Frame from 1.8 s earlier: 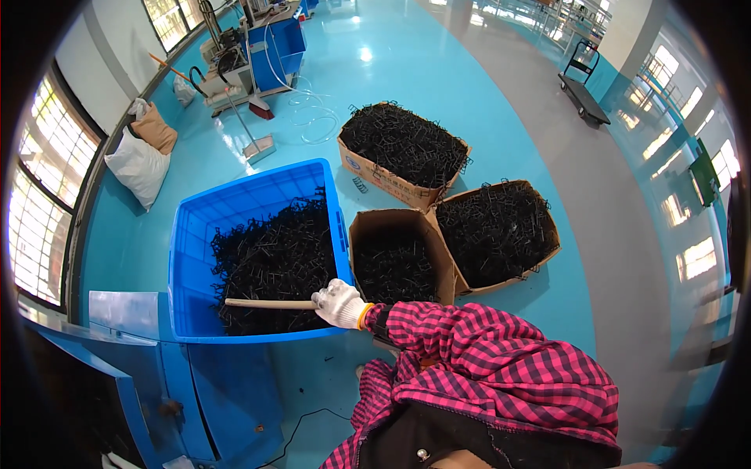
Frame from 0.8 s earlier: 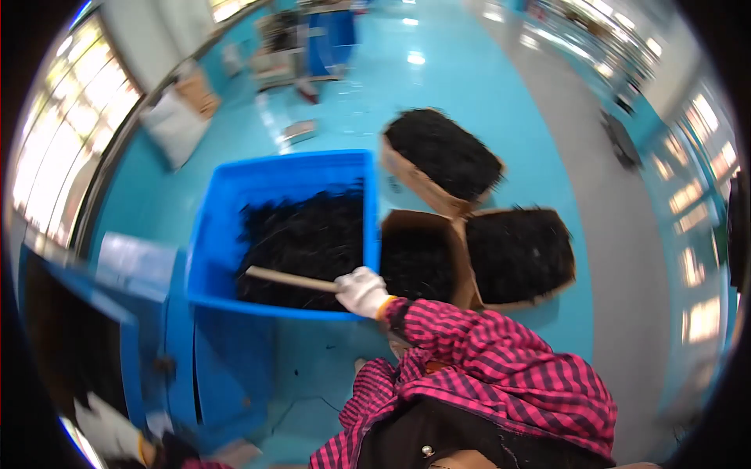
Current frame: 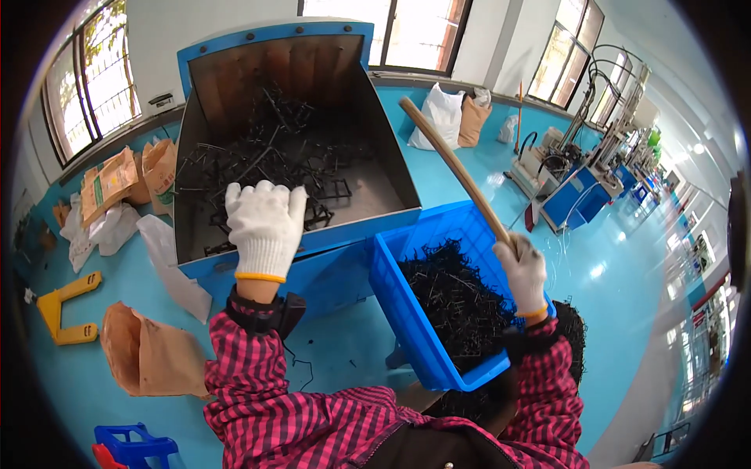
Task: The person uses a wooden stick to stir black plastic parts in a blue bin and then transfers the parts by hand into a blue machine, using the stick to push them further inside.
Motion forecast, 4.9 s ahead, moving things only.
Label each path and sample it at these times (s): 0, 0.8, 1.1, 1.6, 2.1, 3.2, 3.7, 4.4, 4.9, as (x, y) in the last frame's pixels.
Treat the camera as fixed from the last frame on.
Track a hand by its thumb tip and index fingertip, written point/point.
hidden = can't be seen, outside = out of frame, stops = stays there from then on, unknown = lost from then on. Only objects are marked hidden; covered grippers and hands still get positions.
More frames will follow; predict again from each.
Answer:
wooden stick: (460, 174) (316, 106) (331, 93) (325, 103) (329, 91) (317, 115) (345, 86) (383, 185) (324, 132)
tangle of black plastic parts: (264, 170) (264, 170) (264, 170) (264, 170) (264, 170) (264, 170) (261, 174) (253, 174) (242, 132)
left hand: (298, 187)/(279, 200) (312, 190)/(292, 210) (307, 189)/(286, 209) (310, 191)/(289, 211) (310, 191)/(290, 207) (321, 198)/(300, 212) (314, 191)/(295, 181) (260, 217)/(241, 199) (319, 200)/(303, 216)
right hand: (499, 248)/(504, 244) (325, 110)/(345, 104) (358, 93)/(380, 87) (356, 101)/(379, 95) (364, 88)/(384, 83) (327, 113)/(337, 105) (384, 80)/(403, 70) (454, 141)/(460, 140) (381, 128)/(399, 110)

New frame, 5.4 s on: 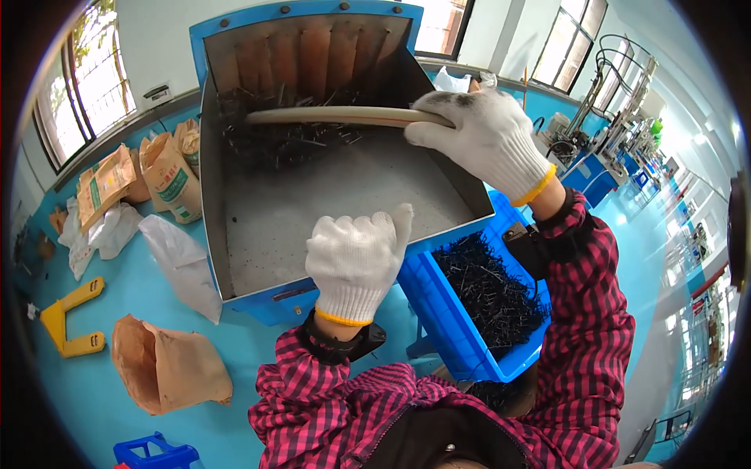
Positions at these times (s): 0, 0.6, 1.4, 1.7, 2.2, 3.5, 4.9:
wooden stick: (358, 115) (317, 140) (333, 115) (340, 126) (354, 170) (518, 283) (502, 304)
left hand: (401, 206)/(369, 238) (399, 214)/(374, 246) (409, 217)/(381, 246) (406, 210)/(374, 245) (401, 212)/(370, 245) (364, 193)/(329, 222) (338, 180)/(302, 203)
right hand: (424, 136)/(435, 114) (384, 182)/(390, 141) (395, 170)/(408, 141) (397, 166)/(408, 138) (417, 199)/(422, 163) (516, 326)/(520, 327) (505, 343)/(511, 343)

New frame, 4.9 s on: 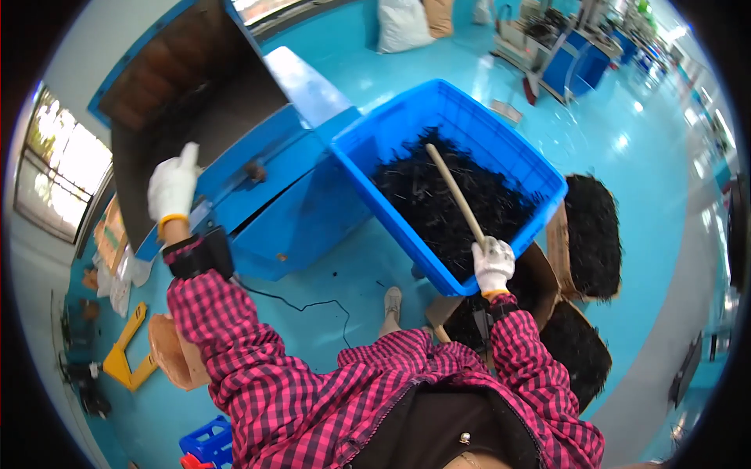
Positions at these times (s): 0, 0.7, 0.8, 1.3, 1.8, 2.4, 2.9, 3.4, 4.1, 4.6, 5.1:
left hand: (187, 147)/(183, 174) (174, 147)/(171, 179) (173, 147)/(170, 180) (172, 146)/(170, 177) (183, 146)/(181, 174) (186, 147)/(190, 176) (185, 148)/(189, 177) stops

